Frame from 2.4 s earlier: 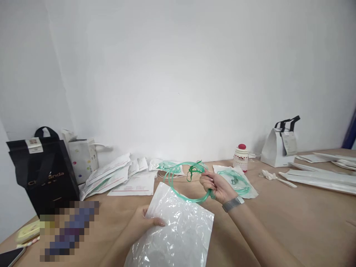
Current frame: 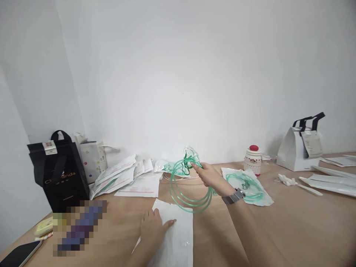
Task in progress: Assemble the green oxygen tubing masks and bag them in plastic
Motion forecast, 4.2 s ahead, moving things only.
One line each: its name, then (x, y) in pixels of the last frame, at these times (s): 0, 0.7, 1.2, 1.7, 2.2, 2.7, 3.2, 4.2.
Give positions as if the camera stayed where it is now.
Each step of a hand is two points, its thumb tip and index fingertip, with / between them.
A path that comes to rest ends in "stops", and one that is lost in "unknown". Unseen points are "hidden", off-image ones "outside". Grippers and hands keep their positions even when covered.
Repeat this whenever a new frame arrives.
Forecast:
oxygen mask with coiled green tubing: (190, 180) (195, 158) (186, 174) (191, 190) (192, 205) (194, 207) (185, 201) (175, 212)
clear plastic pouch with white backing: (169, 236) (173, 225) (158, 226) (149, 223) (140, 220) (139, 217) (148, 229) (149, 241)
left hand: (173, 218)/(162, 218) (170, 210)/(167, 222) (160, 203)/(159, 212) (160, 202)/(156, 213) (153, 199)/(151, 208) (154, 199)/(152, 210) (161, 202)/(160, 210) (158, 201)/(164, 208)
right hand: (191, 162)/(199, 171) (209, 148)/(213, 161) (195, 160)/(207, 170) (194, 165)/(202, 176) (192, 193)/(210, 194) (193, 200)/(209, 201) (182, 193)/(198, 194) (171, 204)/(183, 206)

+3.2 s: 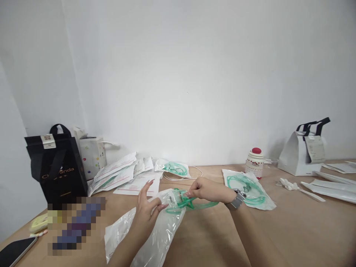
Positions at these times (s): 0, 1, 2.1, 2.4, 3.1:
oxygen mask with coiled green tubing: (188, 202) (177, 213) (166, 218) (171, 218) (174, 235)
clear plastic pouch with white backing: (149, 230) (150, 242) (154, 238) (156, 238) (163, 241)
left hand: (162, 202)/(161, 210) (159, 201)/(164, 208) (156, 195)/(155, 208) (158, 196)/(161, 207) (166, 200)/(166, 211)
right hand: (185, 194)/(201, 196) (173, 205)/(185, 207) (171, 195)/(175, 196) (179, 193)/(173, 193) (180, 201)/(178, 204)

